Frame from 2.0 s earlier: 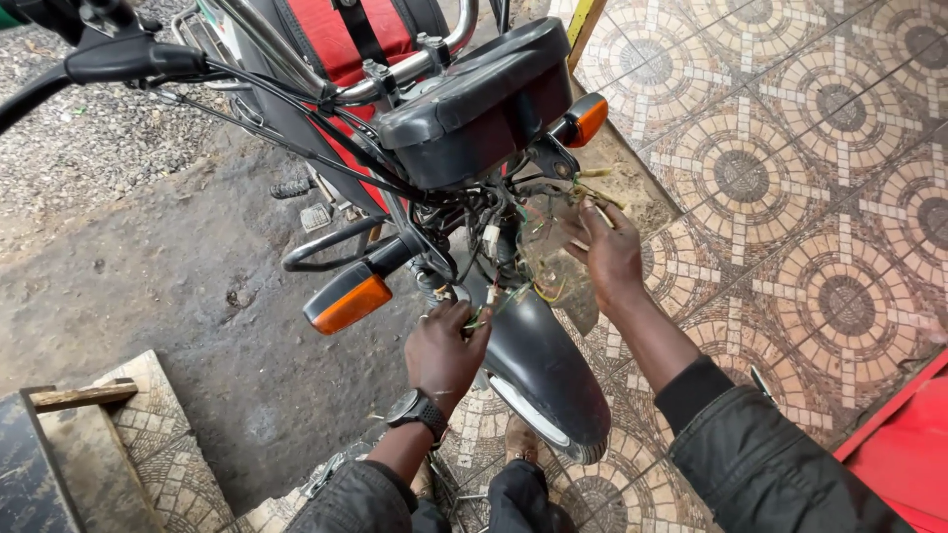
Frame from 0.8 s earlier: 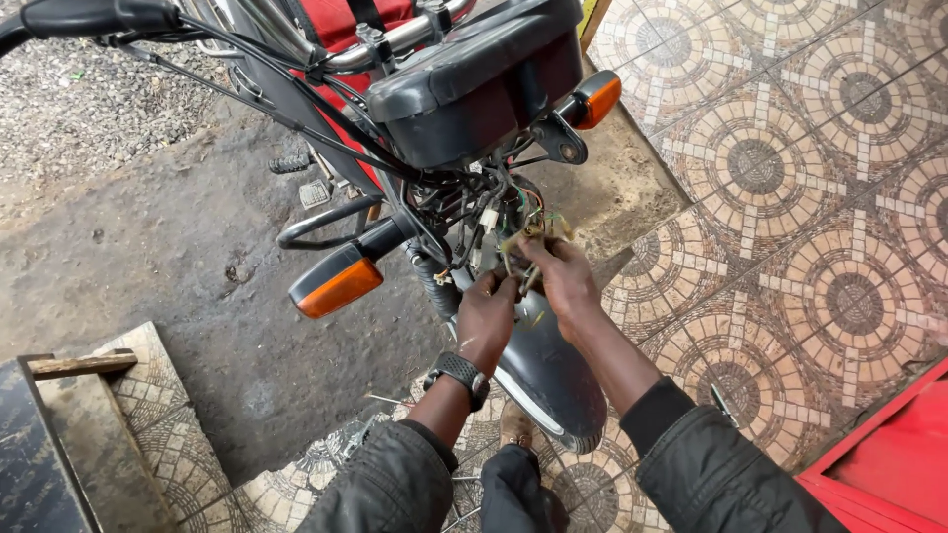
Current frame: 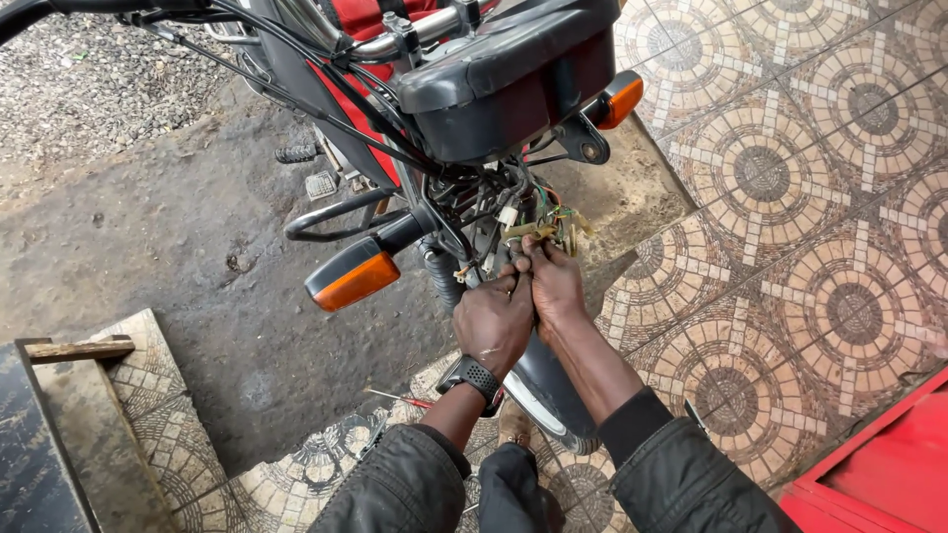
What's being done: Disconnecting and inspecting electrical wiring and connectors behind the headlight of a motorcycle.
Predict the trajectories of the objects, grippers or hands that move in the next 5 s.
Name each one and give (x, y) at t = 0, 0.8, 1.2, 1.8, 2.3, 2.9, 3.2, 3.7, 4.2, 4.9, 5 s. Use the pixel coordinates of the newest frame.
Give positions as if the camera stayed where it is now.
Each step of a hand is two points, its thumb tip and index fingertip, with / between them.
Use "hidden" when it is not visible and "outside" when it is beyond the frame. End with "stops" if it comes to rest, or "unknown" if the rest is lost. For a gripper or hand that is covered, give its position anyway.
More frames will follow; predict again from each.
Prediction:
wire bundle with yellowish connector sleeves: (554, 225) (580, 214) (578, 214) (560, 224) (562, 224) (568, 219) (565, 218) (605, 183) (622, 132) (600, 108) (602, 111)
wire bundle with white plastic connectors: (487, 269) (477, 281) (500, 259) (495, 256) (509, 251) (509, 250) (515, 258) (480, 289) (482, 308) (487, 320) (492, 317)
left hand: (526, 278)/(525, 310) (525, 309)/(505, 281) (529, 299)/(546, 243) (533, 258)/(524, 269) (538, 258)/(529, 277) (549, 259)/(535, 288) (556, 276)/(538, 304) (537, 311)/(528, 309) (513, 365)/(507, 307) (536, 376)/(530, 328) (548, 368)/(543, 323)
right hand: (524, 238)/(516, 243) (569, 229)/(560, 248) (574, 228)/(570, 248) (554, 248)/(556, 243) (553, 248)/(543, 249) (559, 233)/(547, 235) (557, 228)/(541, 233) (605, 195)/(590, 197) (632, 149)/(613, 154) (624, 104)/(610, 107) (625, 111)/(609, 110)

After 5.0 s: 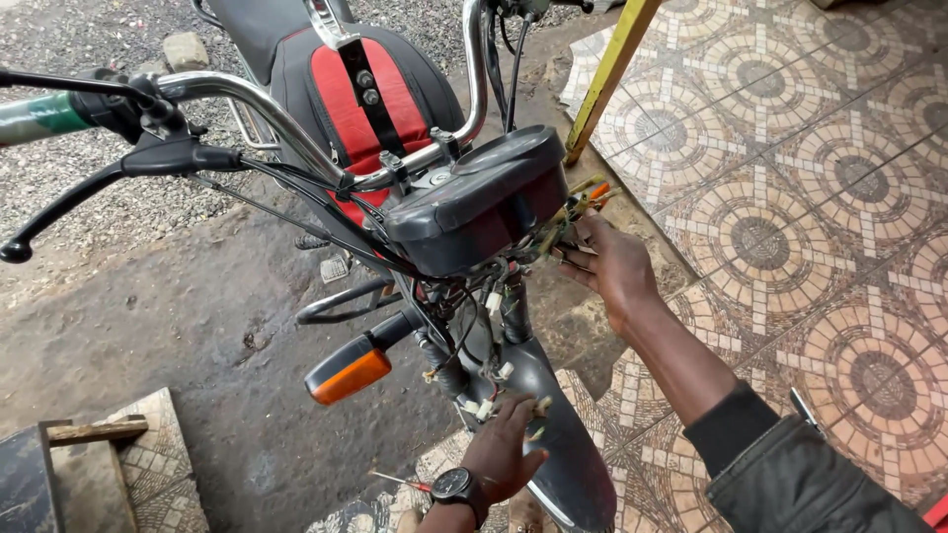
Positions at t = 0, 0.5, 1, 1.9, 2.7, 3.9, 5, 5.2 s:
wire bundle with yellowish connector sleeves: (566, 221) (570, 243) (572, 258) (525, 315) stops
wire bundle with white plastic connectors: (489, 400) (494, 401) (513, 365) (493, 389) stops
black sheathed cable bundle: (344, 192) (344, 192) (344, 192) (342, 194) (340, 195) (342, 197) (356, 195) (362, 200)
left hand: (543, 454)/(538, 406) (535, 468)/(533, 410) (526, 394)/(546, 379) (412, 274)/(404, 266) (411, 267)/(404, 260) (387, 265)/(381, 258) (348, 201)/(352, 192) (351, 203)/(345, 208)
right hand: (589, 218)/(579, 214) (593, 254)/(582, 245) (587, 277)/(579, 267) (486, 325)/(469, 312) (475, 306)/(476, 294) (483, 322)/(475, 304) (371, 190)/(358, 170) (377, 195)/(363, 170)

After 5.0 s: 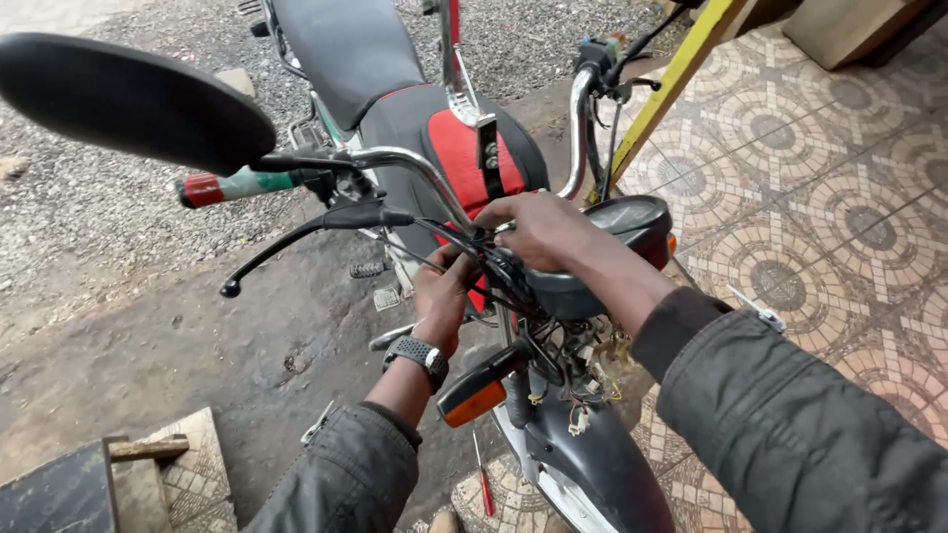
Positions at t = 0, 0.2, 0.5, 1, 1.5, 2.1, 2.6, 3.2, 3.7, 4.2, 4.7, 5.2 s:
left hand: (480, 252)/(475, 242) (473, 251)/(462, 254) (478, 247)/(460, 242) (461, 270)/(449, 255) (481, 237)/(472, 239) (476, 243)/(468, 246) (477, 244)/(469, 246) (480, 244)/(471, 244) (481, 244)/(471, 241) (483, 241)/(471, 239) (478, 266)/(416, 265) (494, 238)/(471, 221)
right hand: (499, 242)/(484, 224) (498, 245)/(481, 222) (484, 234)/(475, 220) (478, 242)/(468, 222) (484, 232)/(470, 217) (491, 231)/(475, 221) (510, 218)/(486, 230) (516, 225)/(489, 233) (510, 224)/(485, 228) (501, 230)/(479, 227) (491, 230)/(481, 220) (484, 222)/(470, 210)

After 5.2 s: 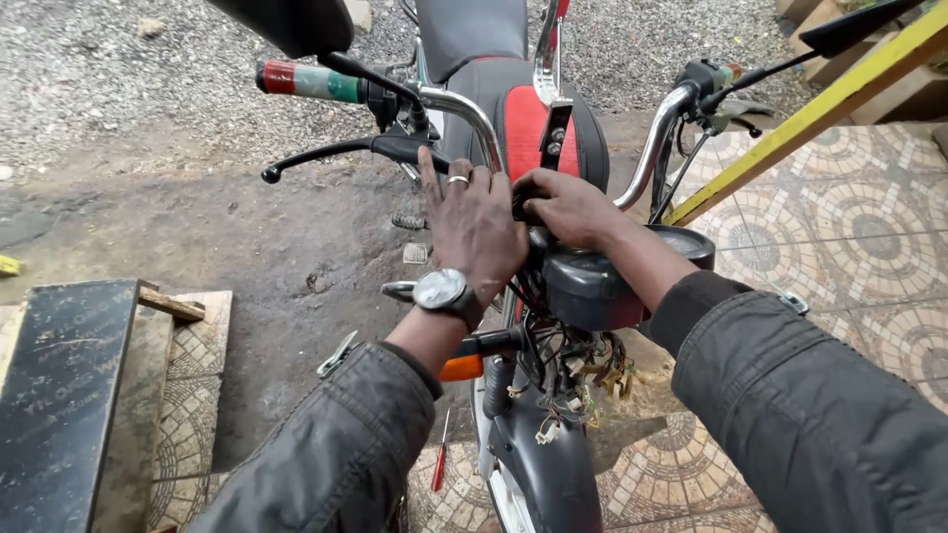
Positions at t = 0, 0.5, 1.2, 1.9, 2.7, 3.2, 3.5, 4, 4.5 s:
left hand: (517, 218)/(501, 194) (514, 202)/(507, 205) (514, 211)/(504, 205) (503, 216)/(495, 200) (519, 221)/(505, 197) (511, 209)/(497, 199) (509, 208)/(503, 204) (505, 212)/(498, 208) (518, 198)/(505, 201)

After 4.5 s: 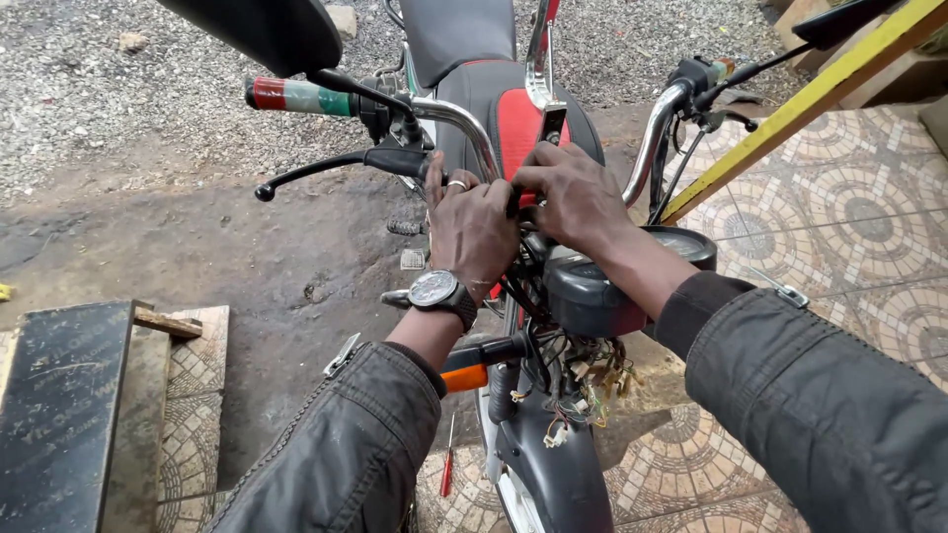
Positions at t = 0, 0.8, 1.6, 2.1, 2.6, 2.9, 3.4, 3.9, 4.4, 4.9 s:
left hand: (515, 202)/(502, 205) (502, 216)/(497, 210) (502, 212)/(504, 214) (516, 206)/(501, 212) (513, 212)/(498, 213) (508, 211)/(493, 211) (504, 216)/(495, 212) (502, 219)/(497, 216) (500, 224)/(508, 187) (505, 226)/(505, 210)
right hand: (532, 210)/(524, 193) (528, 210)/(524, 201) (524, 210)/(513, 196) (522, 223)/(514, 211) (521, 210)/(507, 193) (529, 212)/(509, 189) (530, 213)/(508, 196) (533, 206)/(511, 184) (528, 214)/(507, 193) (534, 203)/(512, 196)

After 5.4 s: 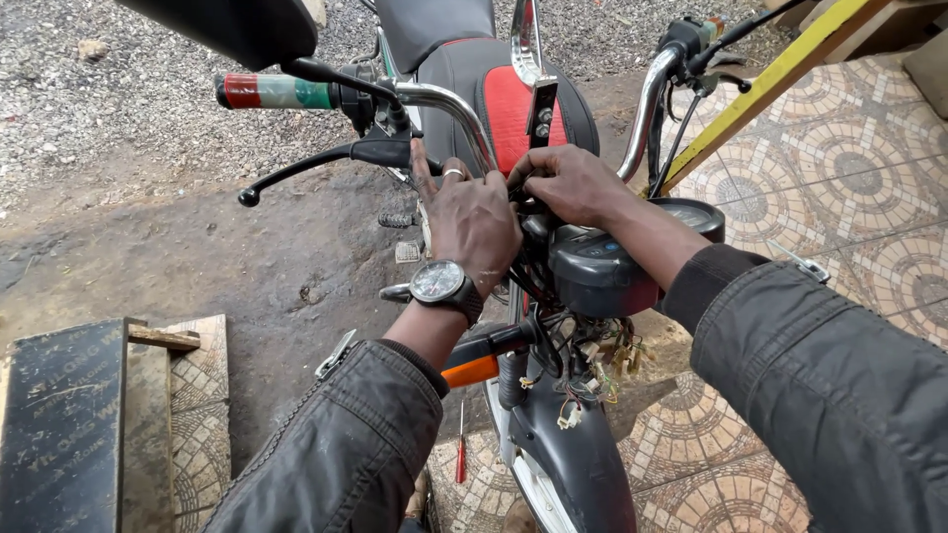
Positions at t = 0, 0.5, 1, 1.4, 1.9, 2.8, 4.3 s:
left hand: (510, 208)/(498, 207) (503, 204)/(502, 206) (518, 197)/(506, 185) (505, 181)/(510, 159) (506, 189)/(527, 173) (526, 177)/(507, 170) (490, 219)/(474, 207)
right hand: (529, 186)/(508, 184) (532, 190)/(511, 185) (521, 183)/(528, 178) (513, 202)/(515, 201) (497, 217)/(516, 199) (504, 207)/(514, 190) (532, 205)/(539, 209)

